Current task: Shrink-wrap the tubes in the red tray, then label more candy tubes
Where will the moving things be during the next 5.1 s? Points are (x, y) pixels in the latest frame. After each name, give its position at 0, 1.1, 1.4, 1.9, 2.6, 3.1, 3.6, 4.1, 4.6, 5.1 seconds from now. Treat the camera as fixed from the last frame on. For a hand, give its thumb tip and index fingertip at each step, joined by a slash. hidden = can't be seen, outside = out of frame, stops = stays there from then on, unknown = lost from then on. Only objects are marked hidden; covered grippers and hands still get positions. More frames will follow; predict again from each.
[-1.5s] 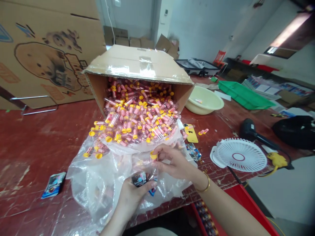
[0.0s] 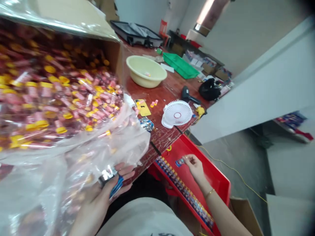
stack of blue printed label sleeves: (111, 180) (66, 192) (61, 191) (73, 186) (71, 186) (71, 188) (70, 191) (68, 189) (69, 183) (74, 184)
pink candy tube with yellow cap: hidden hidden (79, 143) (67, 158) (87, 156) (91, 163) (91, 147) (78, 168) (95, 170) (98, 173)
left hand: (121, 172)/(121, 162) (79, 179)/(88, 180) (81, 180)/(84, 183) (93, 180)/(89, 184) (79, 171)/(90, 178) (87, 177)/(91, 174) (91, 182)/(87, 181) (83, 173)/(92, 171) (91, 170)/(97, 165) (95, 171)/(101, 168)
right hand: (181, 156)/(183, 158) (90, 123)/(84, 117) (80, 144)/(84, 129) (78, 162)/(58, 155) (80, 161)/(87, 150) (85, 169)/(93, 156) (85, 138)/(94, 141) (72, 170)/(86, 157) (95, 190)/(94, 159) (95, 178)/(102, 163)

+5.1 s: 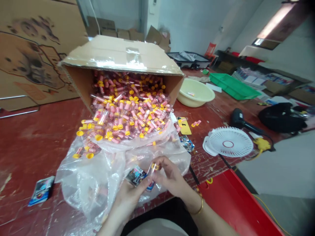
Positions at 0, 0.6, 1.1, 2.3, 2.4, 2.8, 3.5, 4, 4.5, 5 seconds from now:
stack of blue printed label sleeves: (136, 176) (169, 223) (151, 194) (131, 171) (130, 172) (133, 173) (133, 167) (134, 169) stops
pink candy tube with yellow cap: (152, 175) (227, 233) hidden hidden hidden hidden hidden hidden hidden hidden
pink candy tube with yellow cap: hidden hidden hidden (156, 144) (158, 145) (146, 154) (147, 167) (149, 169) stops
left hand: (152, 173)/(152, 172) (177, 216)/(179, 214) (163, 196)/(159, 194) (143, 170)/(143, 169) (144, 171)/(143, 172) (148, 174)/(143, 175) (146, 166)/(147, 162) (148, 167)/(147, 161) (148, 168)/(148, 163) (152, 171)/(150, 166)
right hand: (152, 179)/(156, 168) (232, 221)/(230, 222) (211, 187)/(211, 178) (149, 147)/(147, 139) (150, 148)/(151, 145) (141, 160)/(147, 150) (143, 183)/(145, 158) (145, 185)/(148, 161) (146, 184)/(150, 161) (146, 190)/(151, 164)

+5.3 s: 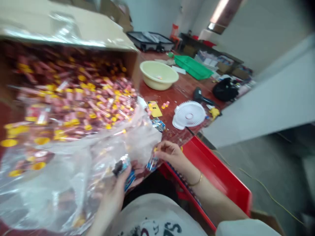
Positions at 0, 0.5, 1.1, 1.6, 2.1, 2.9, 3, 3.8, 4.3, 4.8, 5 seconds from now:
stack of blue printed label sleeves: (124, 170) (138, 194) (107, 170) (90, 166) (96, 165) (98, 170) (99, 170) (94, 163) (102, 164) (119, 167) (139, 179)
pink candy tube with yellow cap: (153, 160) (196, 190) hidden hidden hidden hidden hidden hidden hidden hidden hidden
pink candy tube with yellow cap: hidden hidden hidden (121, 119) (116, 138) (108, 147) (107, 148) (113, 160) (121, 163) (137, 161) (184, 155)
left hand: (132, 167)/(136, 164) (149, 193)/(147, 192) (118, 167)/(117, 165) (100, 160)/(107, 162) (105, 159)/(109, 159) (114, 167)/(109, 170) (114, 166)/(110, 170) (109, 155)/(116, 152) (118, 158)/(122, 155) (125, 158)/(131, 155) (147, 175)/(149, 171)
right hand: (157, 153)/(158, 150) (197, 182)/(197, 183) (143, 126)/(139, 126) (118, 123)/(115, 118) (117, 146)/(117, 128) (113, 144)/(105, 134) (111, 146)/(105, 136) (108, 182)/(108, 152) (118, 184)/(117, 156) (139, 157)/(142, 152) (190, 152)/(190, 152)

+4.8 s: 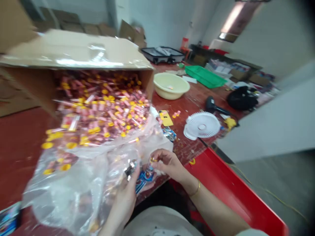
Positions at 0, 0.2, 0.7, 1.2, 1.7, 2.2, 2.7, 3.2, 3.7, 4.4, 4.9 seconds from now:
stack of blue printed label sleeves: (133, 173) (151, 188) (154, 189) (128, 173) (120, 171) (123, 171) (119, 167) (124, 167) (125, 170) (156, 191) (147, 182)
pink candy tube with yellow cap: (150, 168) (197, 166) (218, 210) hidden hidden hidden hidden hidden hidden hidden hidden
pink candy tube with yellow cap: hidden hidden hidden (160, 125) (161, 119) (135, 151) (134, 164) (139, 163) (141, 166) (228, 212) hidden
left hand: (139, 165)/(144, 163) (159, 184)/(160, 180) (163, 189)/(161, 186) (137, 169)/(137, 168) (132, 166)/(131, 168) (137, 170)/(133, 169) (131, 158)/(135, 157) (138, 162)/(141, 162) (140, 166)/(143, 165) (166, 189)/(163, 186) (157, 177)/(153, 179)
right hand: (152, 165)/(155, 161) (203, 164)/(203, 163) (217, 201)/(217, 201) (158, 126)/(156, 125) (149, 121)/(155, 118) (130, 148)/(133, 141) (129, 186)/(131, 156) (135, 182)/(137, 159) (138, 184)/(139, 161) (229, 199)/(227, 198) (210, 182)/(208, 177)

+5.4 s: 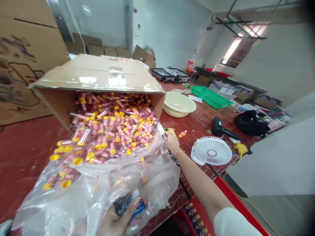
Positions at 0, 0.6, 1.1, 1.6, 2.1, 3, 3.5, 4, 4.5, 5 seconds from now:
stack of blue printed label sleeves: (129, 204) (130, 202) (128, 203) (130, 192) (133, 200) outside (157, 230) (140, 216) (123, 203) (132, 205)
pink candy tube with yellow cap: (167, 133) (147, 166) (143, 176) (147, 191) (150, 193) outside hidden hidden hidden hidden
pink candy tube with yellow cap: (172, 130) (172, 130) (172, 130) (172, 130) (172, 130) (172, 130) (172, 130) (171, 136) (171, 143) (147, 181)
left hand: (140, 196)/(142, 197) (145, 197)/(144, 201) (145, 198)/(143, 201) (144, 183)/(147, 183) (150, 197)/(150, 195) outside (172, 230)/(169, 230) unknown
right hand: (163, 134)/(165, 133) (147, 170)/(149, 168) (141, 174)/(143, 171) (142, 228)/(143, 183) (146, 217)/(149, 186) outside (236, 231)/(236, 229) (167, 126)/(169, 124) (170, 140)/(171, 139) (143, 181)/(151, 175)

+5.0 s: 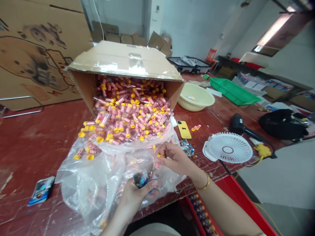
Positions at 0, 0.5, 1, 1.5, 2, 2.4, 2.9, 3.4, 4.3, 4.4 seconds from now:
stack of blue printed label sleeves: (144, 181) (144, 179) (149, 187) (147, 185) (147, 186) (143, 180) (143, 175) (143, 180) (150, 182) (157, 187)
pink candy tube with yellow cap: (158, 165) (166, 176) (159, 166) (155, 165) (157, 166) (157, 170) (156, 177) (158, 179) (164, 179) (182, 176)
left hand: (158, 179)/(156, 179) (153, 172)/(154, 178) (159, 184)/(158, 185) (161, 187)/(157, 185) (161, 189)/(157, 190) (156, 176)/(159, 178) (157, 173)/(158, 172) (158, 177)/(158, 176) (164, 180)/(160, 174) (169, 186)/(166, 178)
right hand: (156, 162)/(163, 159) (164, 159)/(167, 162) (157, 162)/(161, 162) (153, 164)/(157, 162) (156, 166)/(160, 163) (158, 157)/(162, 158) (150, 197)/(157, 170) (154, 198)/(159, 173) (171, 179)/(173, 171) (196, 177)/(196, 173)

